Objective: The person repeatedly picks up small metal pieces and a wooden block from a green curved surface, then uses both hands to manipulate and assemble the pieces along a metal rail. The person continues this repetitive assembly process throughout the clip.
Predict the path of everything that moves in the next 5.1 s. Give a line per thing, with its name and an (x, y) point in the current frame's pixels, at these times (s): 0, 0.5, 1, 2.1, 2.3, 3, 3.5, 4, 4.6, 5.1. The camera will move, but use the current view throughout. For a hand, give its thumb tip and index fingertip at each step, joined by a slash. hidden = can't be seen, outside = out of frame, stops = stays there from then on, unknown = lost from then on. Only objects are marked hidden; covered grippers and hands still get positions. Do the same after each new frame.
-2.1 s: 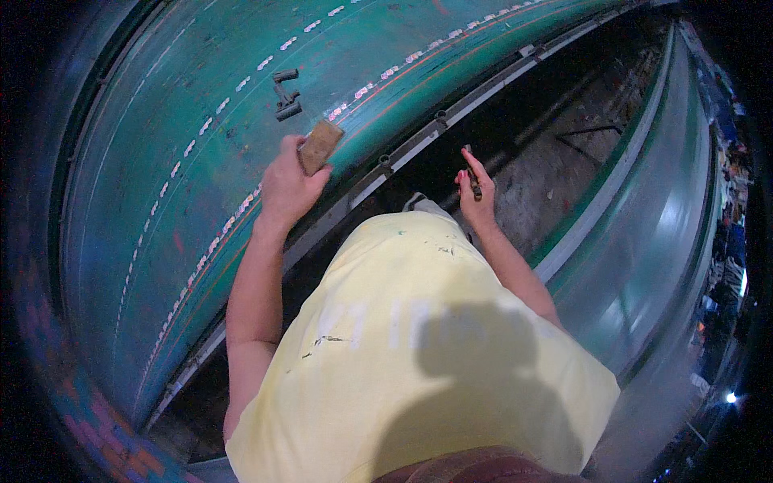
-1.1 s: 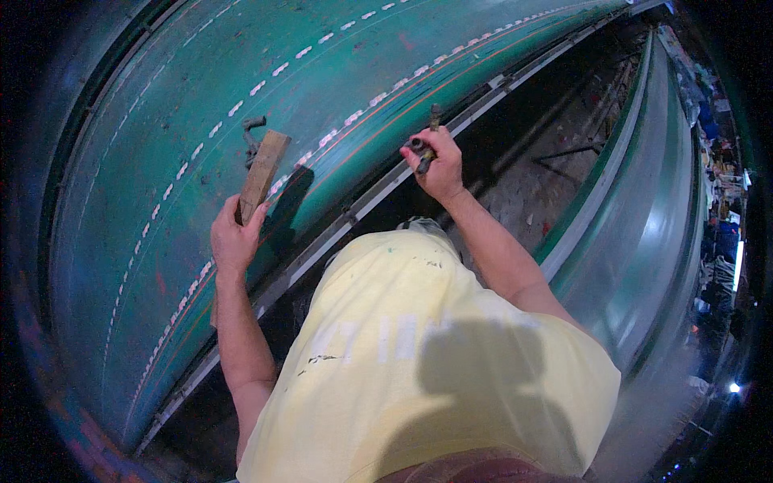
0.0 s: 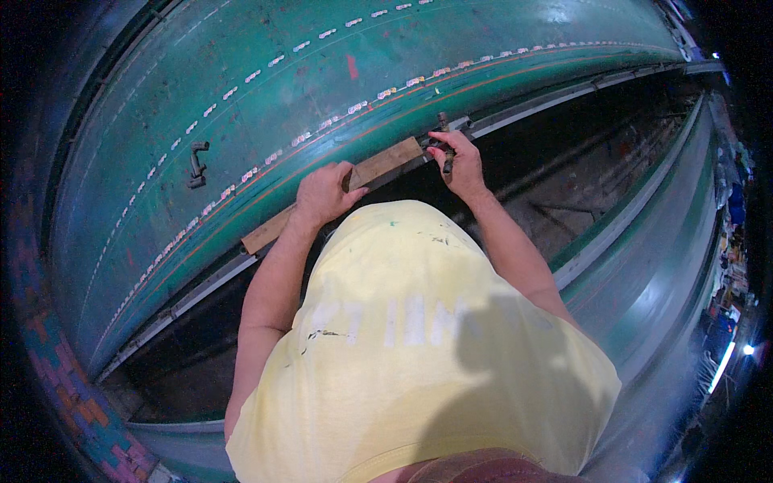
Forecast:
wooden plank: (335, 193) (335, 192) (304, 200) (295, 210) (294, 208) (256, 234) (250, 235) (257, 232) (257, 233) (290, 212)
metal socket wrench: (447, 145) (439, 143) (437, 146) (477, 182) (431, 171) (425, 192) (438, 186) (439, 188) (445, 187) (437, 193)
left hand: (365, 191)/(349, 173) (367, 191)/(353, 168) (419, 156)/(428, 126) (406, 160)/(411, 106) (407, 160)/(415, 107) (408, 158)/(420, 140) (414, 161)/(423, 142) (417, 160)/(427, 140) (411, 157)/(420, 145) (407, 164)/(416, 139)
right hand: (432, 151)/(432, 135) (425, 153)/(424, 135) (428, 151)/(427, 133) (444, 177)/(450, 176) (423, 177)/(426, 176) (416, 189)/(408, 182) (432, 190)/(434, 172) (441, 183)/(440, 167) (429, 177)/(429, 182) (430, 190)/(433, 194)

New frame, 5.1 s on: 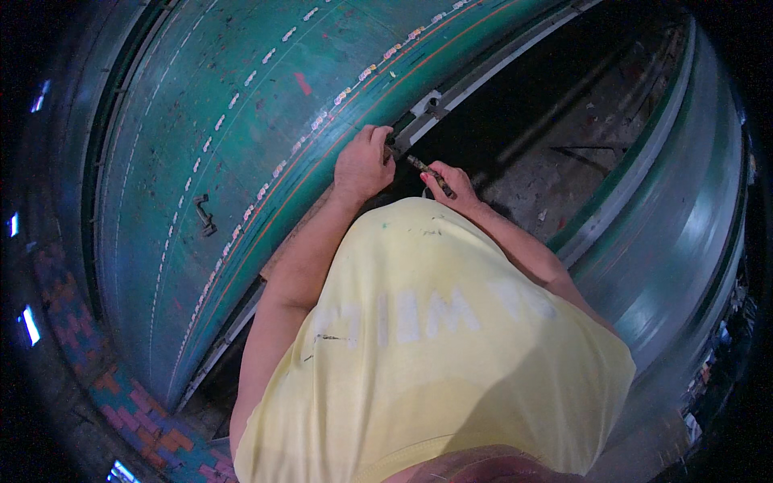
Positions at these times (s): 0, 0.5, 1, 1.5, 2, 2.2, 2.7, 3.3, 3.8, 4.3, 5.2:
wooden plank: (290, 239) (299, 231) (307, 222) (308, 220) (297, 227) (307, 214) (312, 214) (205, 216) (183, 217) (209, 252) (382, 18)
metal socket wrench: (431, 175) (423, 165) (428, 175) (440, 175) (428, 177) (464, 168) (422, 156) (476, 118) (447, 115) (458, 134) (530, 111)
pile of small metal cylinders: (205, 216) (205, 216) (205, 216) (205, 216) (205, 216) (205, 216) (205, 216) (205, 216) (205, 216) (205, 216) outside
left hand: (388, 158)/(389, 130) (390, 155)/(398, 129) (394, 162)/(398, 137) (397, 165)/(399, 140) (391, 158)/(385, 134) (382, 164)/(369, 148) (380, 168)/(367, 154) (171, 186)/(141, 180) (199, 200)/(195, 217) (219, 240)/(214, 247) (401, 18)/(374, 17)
right hand: (422, 174)/(428, 176) (421, 168)/(428, 161) (415, 167)/(422, 174) (420, 162)/(422, 179) (430, 165)/(427, 186) (449, 167)/(450, 175) (409, 159)/(412, 154) (456, 115)/(456, 118) (426, 117)/(427, 115) (436, 130)/(437, 126) (517, 108)/(514, 87)

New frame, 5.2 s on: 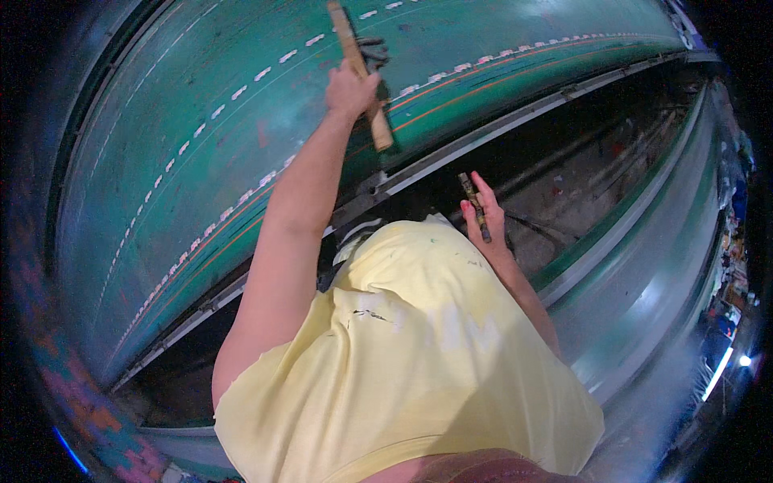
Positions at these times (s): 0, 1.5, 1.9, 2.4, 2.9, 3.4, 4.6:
wooden plank: (359, 72) (428, 56) (428, 56) (436, 46) (367, 54) (474, 130) (439, 152)
metal socket wrench: (476, 206) (439, 206) (455, 191) (543, 143) (589, 124) (558, 105) (514, 118)
small metal rail clamp: (379, 184) (392, 194) (423, 192) (520, 144) (569, 124) (539, 113) (497, 119)
pile of small metal cylinders: (373, 56) (445, 37) stops
left hand: (377, 77)/(352, 68) (392, 209)/(404, 161) (422, 208)/(434, 157) (435, 49)/(402, 32) (358, 34)/(350, 38) (464, 150)/(451, 127) (426, 171)/(414, 148)
right hand: (463, 200)/(466, 179) (416, 209)/(415, 187) (430, 200)/(431, 182) (520, 148)/(525, 140) (572, 122)/(575, 117) (540, 106)/(539, 93) (501, 125)/(503, 111)

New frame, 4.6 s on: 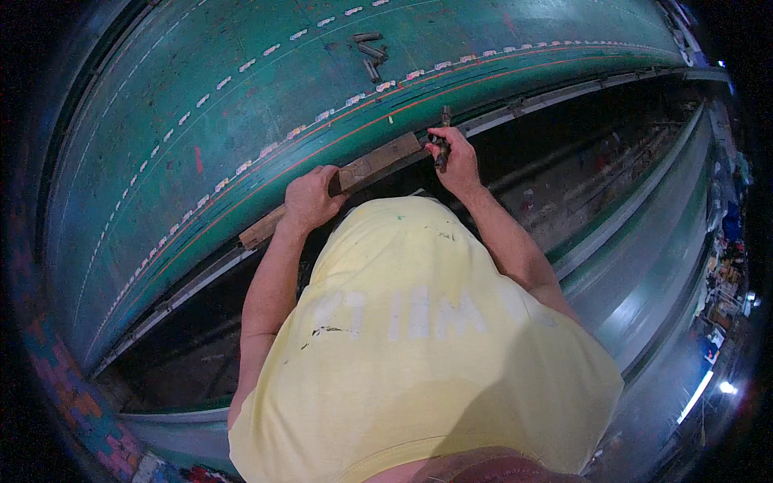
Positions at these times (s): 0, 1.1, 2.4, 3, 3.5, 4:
wooden plank: (335, 185) (255, 236) hidden hidden hidden hidden
metal socket wrench: (444, 139) (446, 185) (431, 191) (417, 175) (440, 166) (436, 155)
left hand: (345, 196)/(335, 172) (409, 162)/(421, 139) (416, 149)/(424, 134) (413, 146)/(421, 136) (417, 147)/(422, 136) (416, 145)/(422, 129)
right hand: (430, 147)/(432, 132) (437, 178)/(438, 158) (417, 186)/(415, 181) (408, 178)/(401, 168) (429, 164)/(426, 158) (432, 157)/(433, 135)

